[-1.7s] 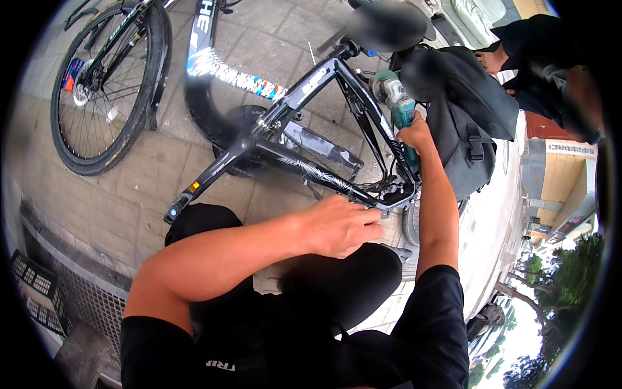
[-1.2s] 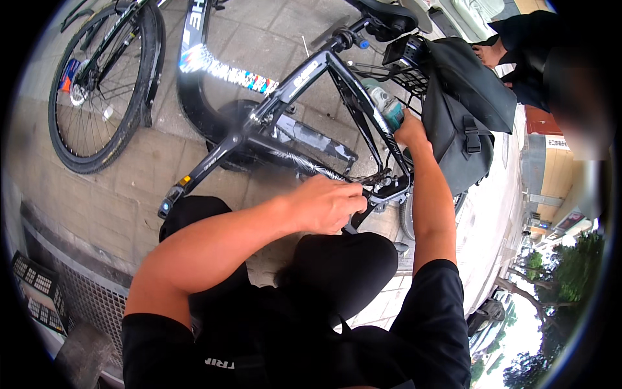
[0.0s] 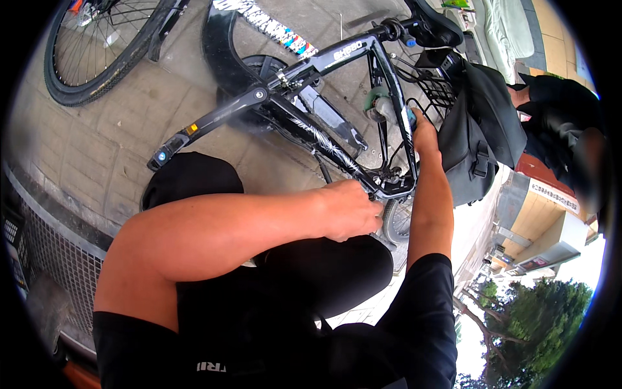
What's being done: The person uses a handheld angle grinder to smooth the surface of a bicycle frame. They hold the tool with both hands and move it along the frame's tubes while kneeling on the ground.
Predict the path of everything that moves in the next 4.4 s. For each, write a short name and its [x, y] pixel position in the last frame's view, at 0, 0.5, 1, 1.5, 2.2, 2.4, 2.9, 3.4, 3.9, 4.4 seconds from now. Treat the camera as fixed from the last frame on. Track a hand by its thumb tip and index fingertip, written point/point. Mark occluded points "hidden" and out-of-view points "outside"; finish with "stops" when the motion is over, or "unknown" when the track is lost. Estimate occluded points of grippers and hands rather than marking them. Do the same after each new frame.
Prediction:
teal cordless angle grinder: [400, 117] [417, 106] [412, 108] [408, 112] [420, 107] [421, 109] [423, 117] [428, 121] [443, 95] [468, 120]
left hand: [353, 224]/[360, 220] [351, 224]/[358, 220] [345, 232]/[356, 229] [336, 232]/[348, 226] [323, 235]/[333, 228] [320, 237]/[327, 231] [322, 244]/[327, 240] [322, 240]/[328, 235] [315, 236]/[317, 233] [336, 264]/[341, 255]
right hand: [419, 128]/[412, 107] [416, 125]/[423, 109] [416, 128]/[421, 107] [417, 132]/[417, 109] [416, 128]/[426, 111] [414, 130]/[425, 114] [420, 138]/[427, 123] [417, 137]/[427, 131] [429, 101]/[450, 97] [450, 115]/[467, 111]

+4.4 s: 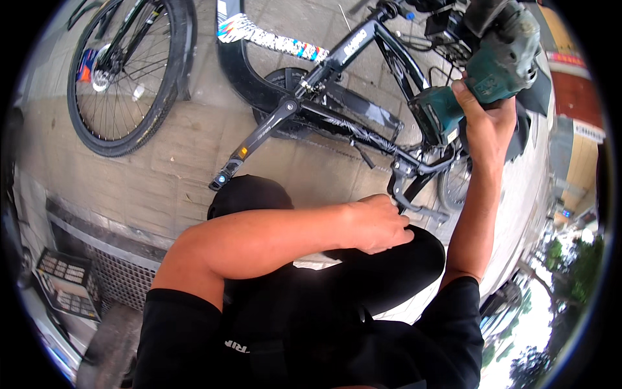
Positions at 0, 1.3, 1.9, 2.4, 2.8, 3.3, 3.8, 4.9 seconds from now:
teal cordless angle grinder: [478, 82] [333, 202] [366, 185] [382, 147] [387, 134] [384, 123] [382, 119] [398, 127]
left hand: [390, 242]/[394, 233] [349, 263]/[355, 248] [396, 148]/[386, 140] [395, 139]/[381, 140] [405, 134]/[392, 128] [407, 119]/[390, 115] [400, 106]/[383, 104] [417, 112]/[400, 105]
right hand: [459, 82]/[476, 73] [331, 203]/[325, 200] [376, 179]/[362, 170] [380, 147]/[372, 142] [381, 150]/[372, 143] [378, 156]/[368, 154] [390, 177]/[375, 160] [399, 167]/[388, 161]

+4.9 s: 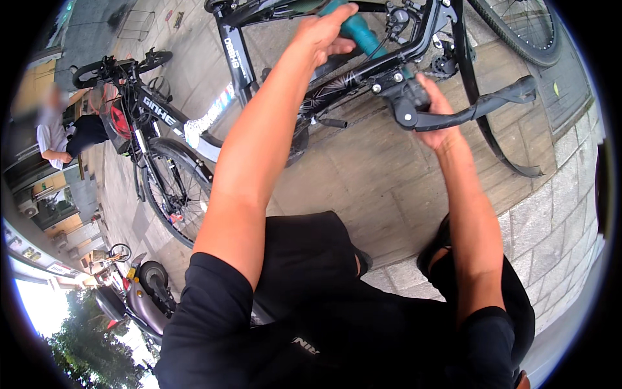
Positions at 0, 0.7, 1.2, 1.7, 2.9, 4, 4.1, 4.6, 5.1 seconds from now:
teal cordless angle grinder: [366, 41] [371, 36] [363, 37] [352, 48] [341, 55] [336, 60] [336, 59] [334, 64] [326, 64]
left hand: [355, 8]/[348, 22] outside/[346, 8] [329, 1]/[339, 14] [350, 23]/[345, 33] [338, 29]/[334, 41] [331, 31]/[331, 42] [331, 32]/[331, 42] [340, 48]/[330, 48] [304, 30]/[327, 48]
right hand: [420, 75]/[405, 81] [444, 37]/[431, 52] [440, 46]/[423, 63] [426, 90]/[409, 100] [393, 98]/[368, 103] [382, 101]/[365, 104] [382, 101]/[364, 104] [379, 106]/[358, 110] [372, 107]/[351, 112]

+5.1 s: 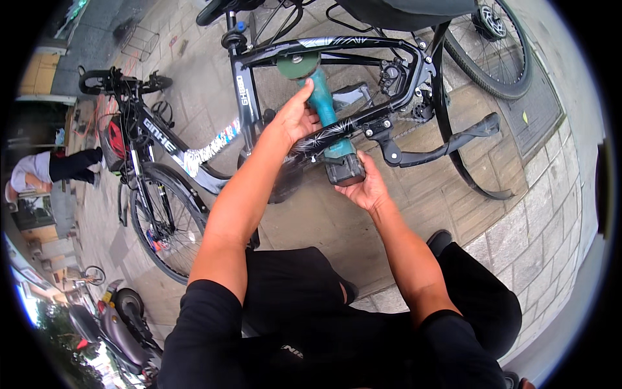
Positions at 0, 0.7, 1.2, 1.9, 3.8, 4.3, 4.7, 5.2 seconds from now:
teal cordless angle grinder: [324, 109] [325, 110] [338, 103] [336, 105] [326, 105] [329, 106] stops
left hand: [309, 77]/[324, 94] [322, 80]/[330, 98] [342, 78]/[342, 93] [338, 78]/[340, 83] [339, 94]/[332, 99] [338, 88]/[332, 94] [338, 86]/[332, 96] [338, 90]/[333, 99]
right hand: [361, 149]/[341, 154] [357, 158]/[336, 160] [338, 153]/[331, 146] [337, 161]/[328, 150] [347, 161]/[359, 145] [350, 156]/[362, 137] stops

